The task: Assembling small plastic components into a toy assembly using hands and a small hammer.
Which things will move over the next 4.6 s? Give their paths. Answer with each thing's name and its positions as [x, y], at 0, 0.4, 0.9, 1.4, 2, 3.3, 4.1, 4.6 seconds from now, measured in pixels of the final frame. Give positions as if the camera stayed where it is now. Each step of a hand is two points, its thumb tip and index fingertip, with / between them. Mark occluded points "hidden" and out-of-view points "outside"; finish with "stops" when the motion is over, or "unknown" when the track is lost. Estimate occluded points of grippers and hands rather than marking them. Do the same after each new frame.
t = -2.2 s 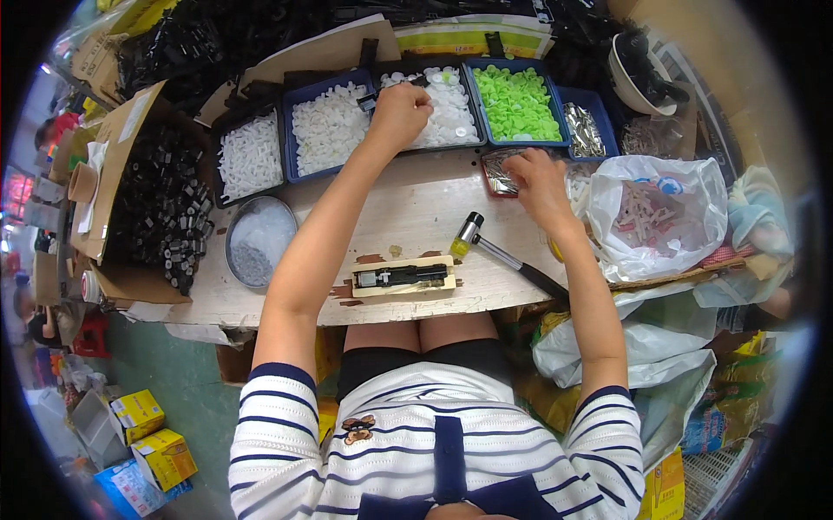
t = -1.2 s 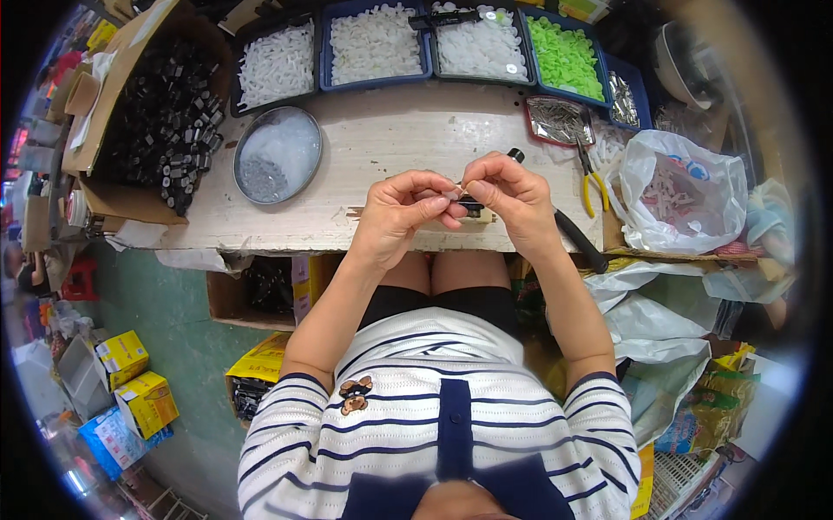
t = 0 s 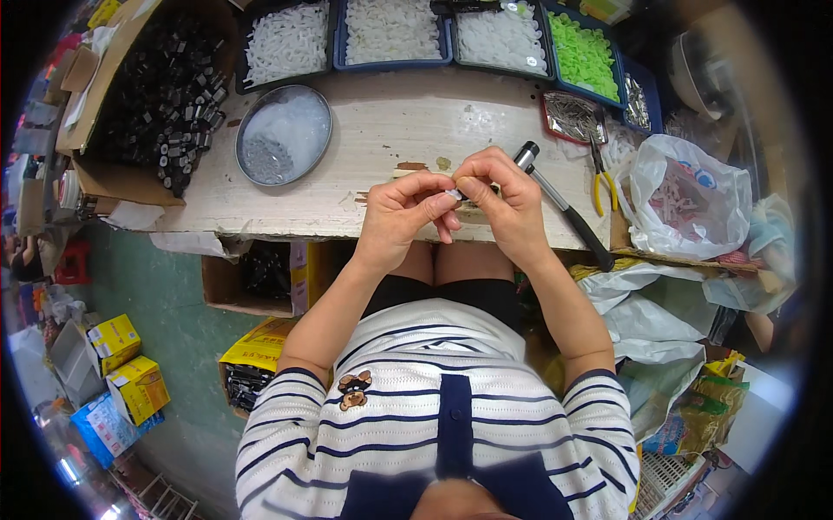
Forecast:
small white plastic gear: [454, 195] [453, 180] [429, 186] [431, 188] [429, 189] [413, 199] hidden hidden
thin metal axle pin: [459, 192] [458, 184] [439, 187] hidden hidden hidden hidden hidden
left hand: [447, 197]/[457, 186] [442, 183]/[448, 176] [423, 187]/[422, 168] [438, 203]/[438, 178] [432, 202]/[434, 180] [574, 77]/[573, 68] [548, 87]/[552, 81] [471, 165]/[481, 158]
right hand: [461, 184]/[460, 183] [465, 189]/[464, 175] [459, 193]/[460, 189] [459, 198]/[451, 187] [458, 205]/[446, 192] [559, 132]/[560, 125] [532, 284]/[525, 286] [468, 395]/[472, 393]

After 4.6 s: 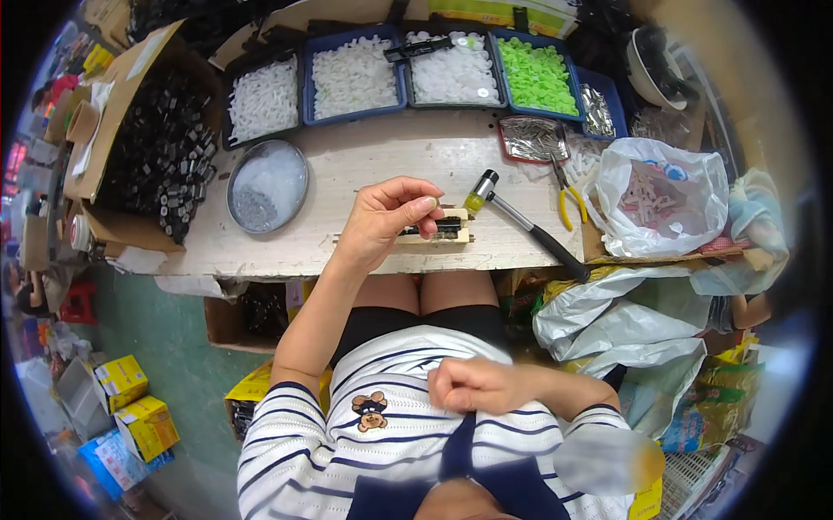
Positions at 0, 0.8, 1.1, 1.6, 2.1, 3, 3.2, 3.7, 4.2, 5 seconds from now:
small green plastic gear: hidden [412, 248] [415, 248] [415, 240] [416, 228] [410, 225] stops
left hand: [426, 200]/[436, 192] [405, 250]/[411, 237] [407, 251]/[411, 238] [405, 243]/[407, 233] [408, 234]/[408, 224] [410, 232]/[408, 227] [413, 233]/[411, 224] [419, 233]/[420, 222] [329, 139]/[318, 125] [268, 84]/[266, 80]
right hand: [441, 409]/[448, 408] [438, 225]/[437, 233] [431, 227]/[432, 235] [422, 225]/[421, 233] [429, 238]/[429, 230] [431, 229]/[424, 224] [450, 212]/[446, 205] [641, 191]/[644, 183] [635, 201]/[636, 193] [647, 192]/[647, 184]

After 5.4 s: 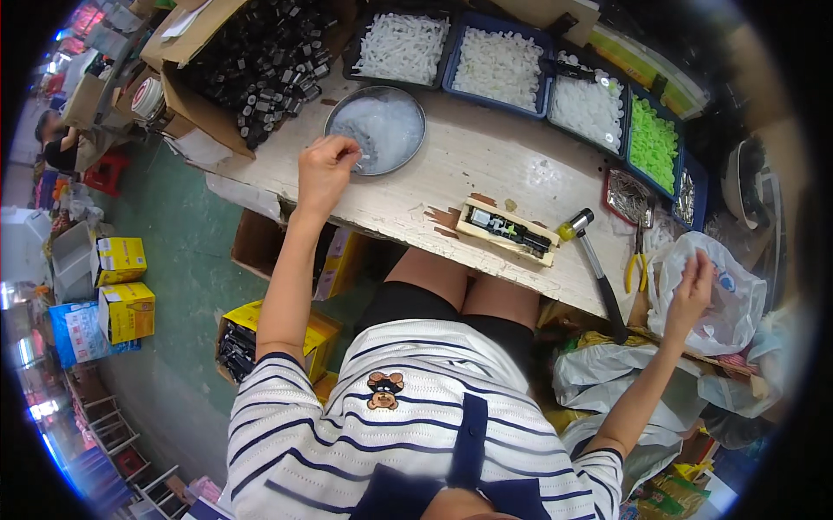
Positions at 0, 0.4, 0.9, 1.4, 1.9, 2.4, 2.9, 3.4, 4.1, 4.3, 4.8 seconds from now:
long white plastic lever piece: [692, 264] [643, 235] [577, 227] [539, 225] [542, 231] [559, 240] [551, 241] [543, 238] [545, 244] stops
short white plastic rod: hidden hidden hidden [485, 195] [517, 221] [530, 223] [522, 229] [521, 230] [524, 238] [526, 231] [526, 231]
left hand: [355, 154]/[355, 149] [364, 153]/[364, 151] [354, 151]/[358, 144] [454, 192]/[460, 181] [493, 224]/[502, 215] [502, 236]/[515, 217] [503, 238]/[510, 214] [500, 237]/[504, 225] [492, 239]/[496, 236] stops
right hand: [694, 263]/[697, 254] [647, 247]/[650, 236] [585, 238]/[589, 223] [532, 241]/[532, 229] [532, 246]/[530, 235] [550, 254]/[547, 248] [542, 249]/[544, 250] [534, 245]/[541, 244] [530, 246]/[542, 247] [554, 197]/[559, 195] [666, 76]/[669, 63]

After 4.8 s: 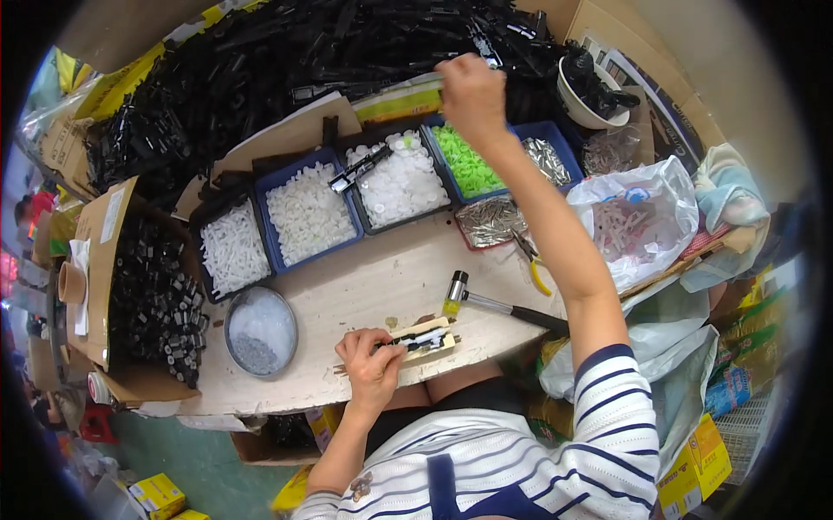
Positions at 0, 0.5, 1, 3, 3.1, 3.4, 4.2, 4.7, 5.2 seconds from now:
small hammer with yellow tip and black grip: [508, 309] [508, 309] [508, 309] [508, 309] [508, 309] [508, 309] [510, 338] [505, 342] [469, 354]
black plastic toy casing half: hidden [510, 66] [431, 280] [384, 344] [384, 344] [401, 341] [409, 334] [410, 337] [402, 338]
left hand: [402, 354]/[400, 351] [402, 354]/[401, 352] [388, 347]/[377, 333] [376, 357]/[370, 333] [376, 357]/[371, 334] [375, 358]/[382, 338] [376, 355]/[407, 339] [382, 356]/[409, 339] [373, 347]/[380, 308]
right hand: [444, 87]/[438, 73] [501, 72]/[507, 61] [427, 289]/[416, 257] [396, 350]/[383, 333] [396, 350]/[383, 333] [433, 317]/[427, 295] [455, 336]/[455, 322] [450, 343]/[455, 331] [424, 350]/[414, 331]

